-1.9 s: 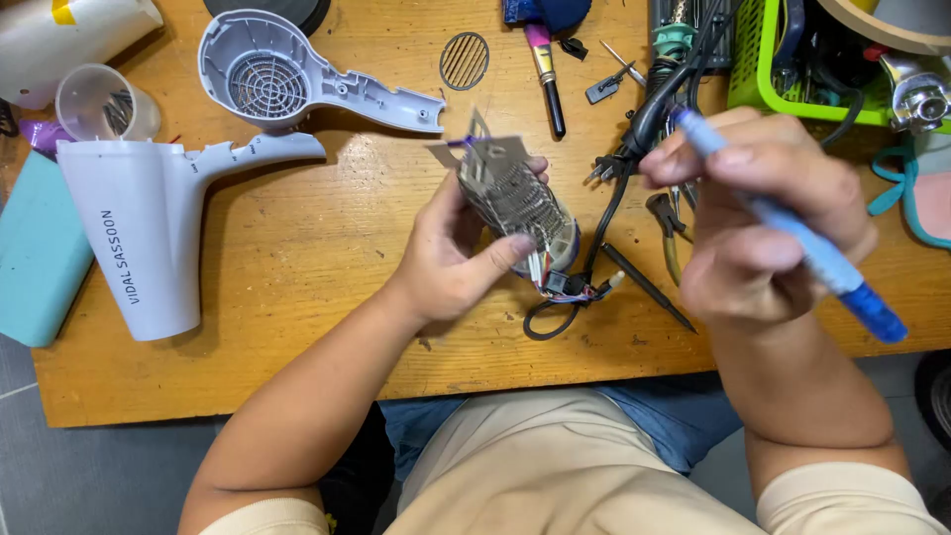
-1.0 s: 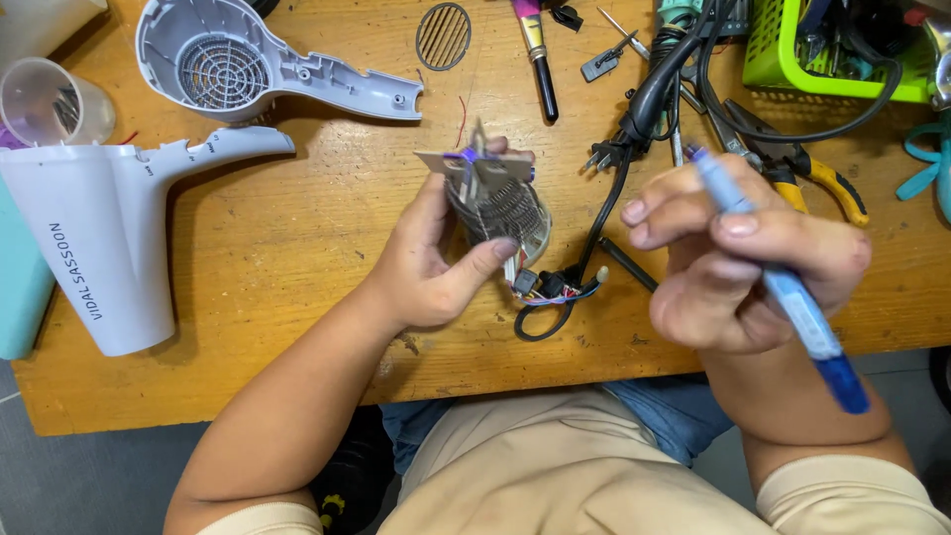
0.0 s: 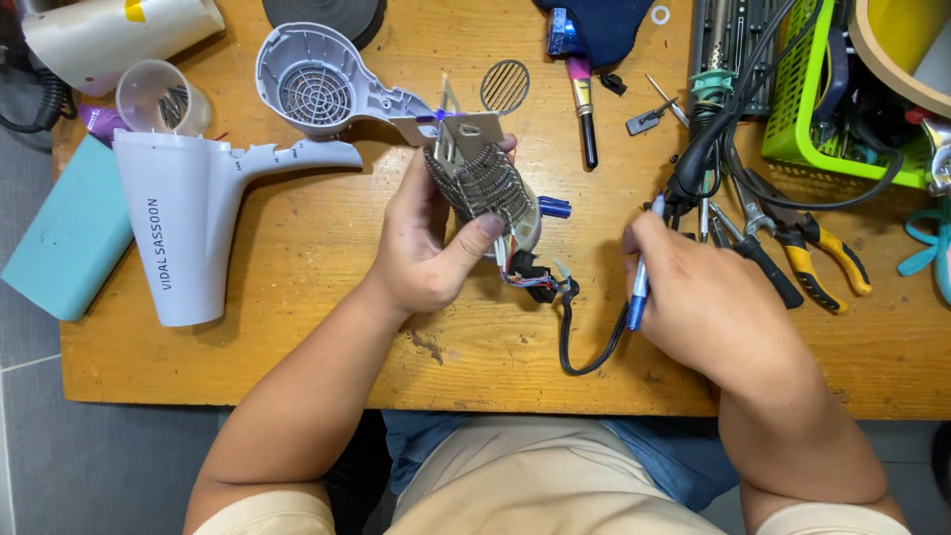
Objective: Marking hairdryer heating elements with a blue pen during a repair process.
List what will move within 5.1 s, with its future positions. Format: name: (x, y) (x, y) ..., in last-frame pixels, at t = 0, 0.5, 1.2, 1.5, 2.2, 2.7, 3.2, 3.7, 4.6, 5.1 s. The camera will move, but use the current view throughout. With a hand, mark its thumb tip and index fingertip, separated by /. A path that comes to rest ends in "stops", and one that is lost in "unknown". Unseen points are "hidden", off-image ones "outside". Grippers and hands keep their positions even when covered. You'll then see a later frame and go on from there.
hairdryer heating element with attached cord: (480, 181) (558, 242) (572, 267) (574, 272) (577, 279) (578, 281) (578, 283) (578, 282) (571, 264) (560, 269)
blue marker pen: (645, 267) (758, 328) (710, 352) (745, 376) (757, 368) (760, 368) (763, 366) (761, 365) (761, 369) (754, 363)
left hand: (497, 221)/(481, 141) (560, 279)/(571, 206) (574, 309)/(585, 224) (575, 306)/(590, 232) (570, 299)/(593, 236) (569, 299)/(594, 239) (569, 301)/(592, 241) (568, 300)/(592, 241) (576, 303)/(584, 225) (583, 311)/(560, 231)
right hand: (632, 268)/(639, 252) (699, 304)/(698, 262) (648, 332)/(664, 303) (666, 348)/(682, 319) (674, 342)/(689, 313) (676, 346)/(687, 316) (676, 349)/(681, 320) (678, 347)/(681, 318) (693, 348)/(708, 315) (686, 338)/(711, 310)

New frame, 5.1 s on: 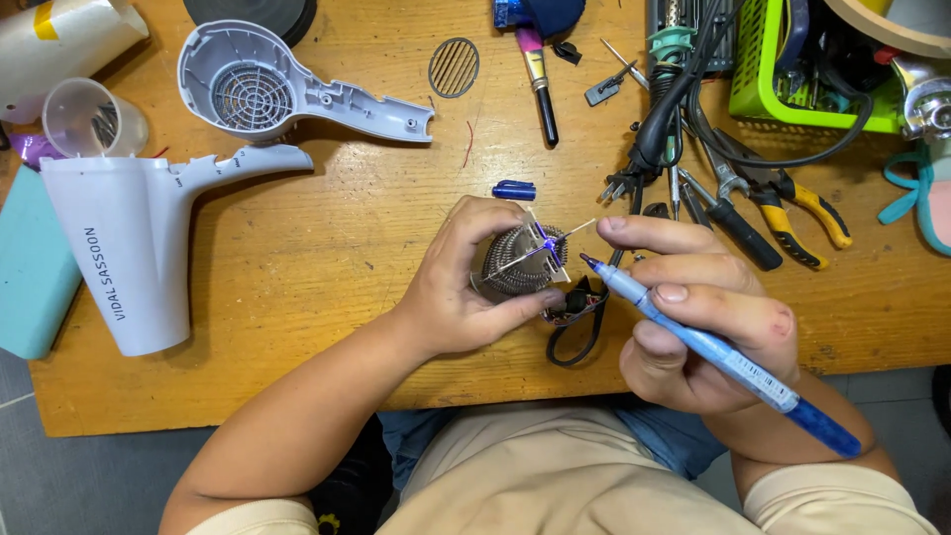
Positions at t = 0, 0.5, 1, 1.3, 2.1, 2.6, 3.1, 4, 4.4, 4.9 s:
blue marker pen: (719, 355) (708, 359) (695, 371) (692, 375) (705, 365) (702, 365) (751, 340) (678, 346) (649, 337) (637, 333)
left hand: (553, 301)/(520, 221) (559, 298)/(515, 232) (561, 296)/(517, 234) (557, 296)/(518, 235) (558, 297)/(518, 234) (560, 299)/(517, 234) (535, 290)/(506, 204) (545, 296)/(555, 213) (543, 297)/(556, 219) (545, 297)/(557, 227)
right hand: (649, 332)/(672, 302) (638, 332)/(667, 302) (629, 351)/(649, 317) (624, 352)/(646, 319) (636, 331)/(665, 311) (634, 334)/(659, 312) (686, 317)/(715, 285) (622, 331)/(632, 301) (595, 322)/(607, 290) (584, 307)/(594, 284)

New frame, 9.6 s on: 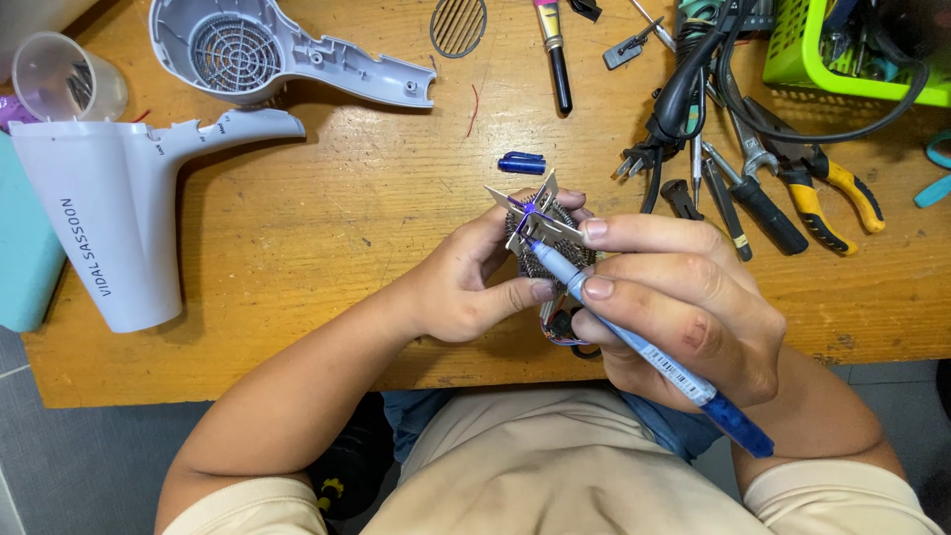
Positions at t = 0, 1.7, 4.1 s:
hairdryer heating element with attached cord: (541, 241) (544, 242) (573, 222)
left hand: (550, 289)/(571, 200) (552, 289)/(572, 203) (578, 277)/(580, 173)
right hand: (587, 322)/(596, 291) (593, 325)/(602, 295) outside

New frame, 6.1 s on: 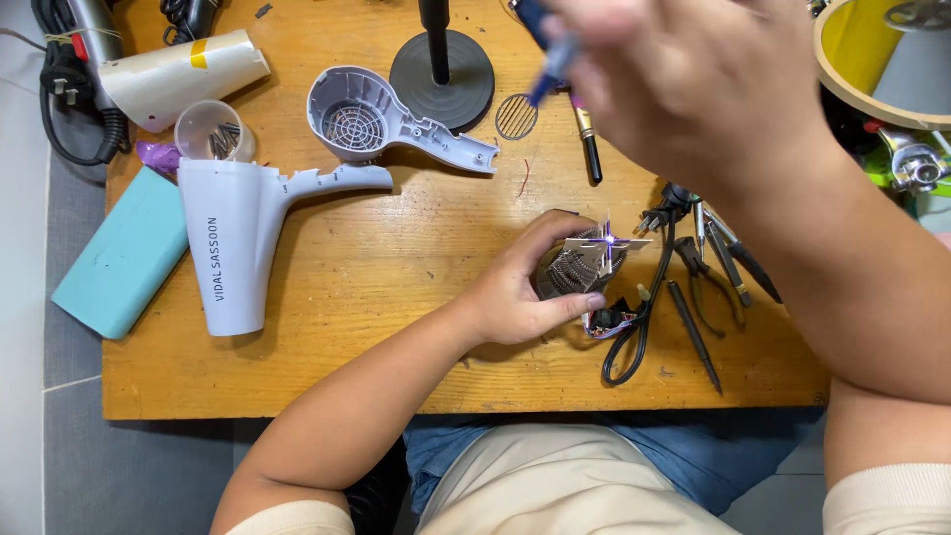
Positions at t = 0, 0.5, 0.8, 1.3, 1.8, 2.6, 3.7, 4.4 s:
hairdryer heating element with attached cord: (585, 267) (575, 269) (579, 291) (574, 297) (580, 293) (578, 288) (575, 290) (571, 290)
blue marker pen: (556, 65) (802, 280) (760, 316) (753, 330) (742, 326) (732, 325) (732, 318) (729, 316)
left hand: (598, 301)/(595, 229) (596, 307)/(574, 232) (603, 332)/(584, 252) (594, 337)/(590, 256) (591, 332)/(589, 253) (591, 330)/(589, 248) (586, 332)/(582, 249) (583, 333)/(579, 247)
right hand: (575, 28)/(576, 14) (774, 282)/(784, 245) (723, 317)/(743, 290) (700, 326)/(731, 306) (687, 331)/(711, 293) (675, 323)/(692, 289) (677, 314)/(693, 279) (674, 312)/(692, 275)

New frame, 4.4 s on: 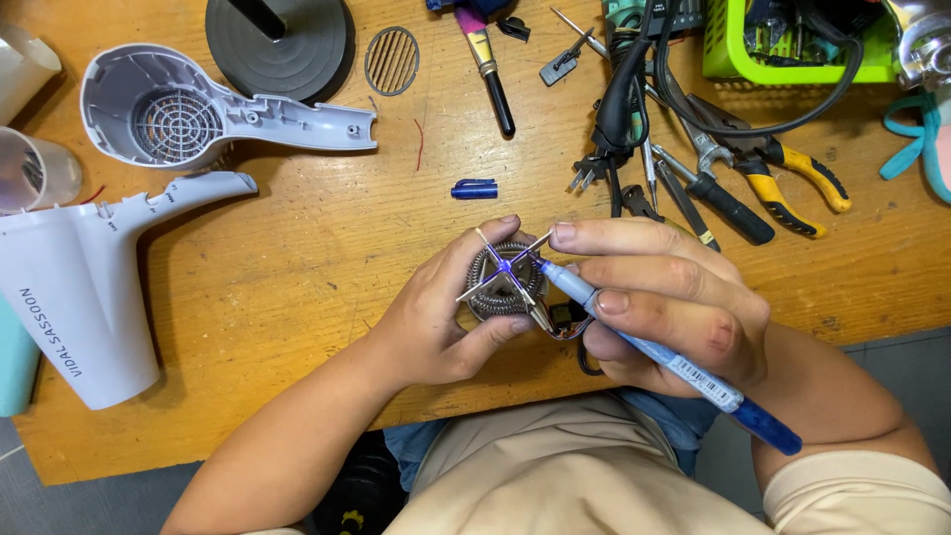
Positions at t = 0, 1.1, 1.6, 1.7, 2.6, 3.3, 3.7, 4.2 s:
right hand: (599, 344)/(615, 301) (593, 343)/(610, 305) (588, 344)/(610, 309) (587, 346)/(604, 310) (584, 347)/(601, 313) (587, 347)/(604, 312) (581, 348)/(598, 319) (586, 349)/(600, 319)

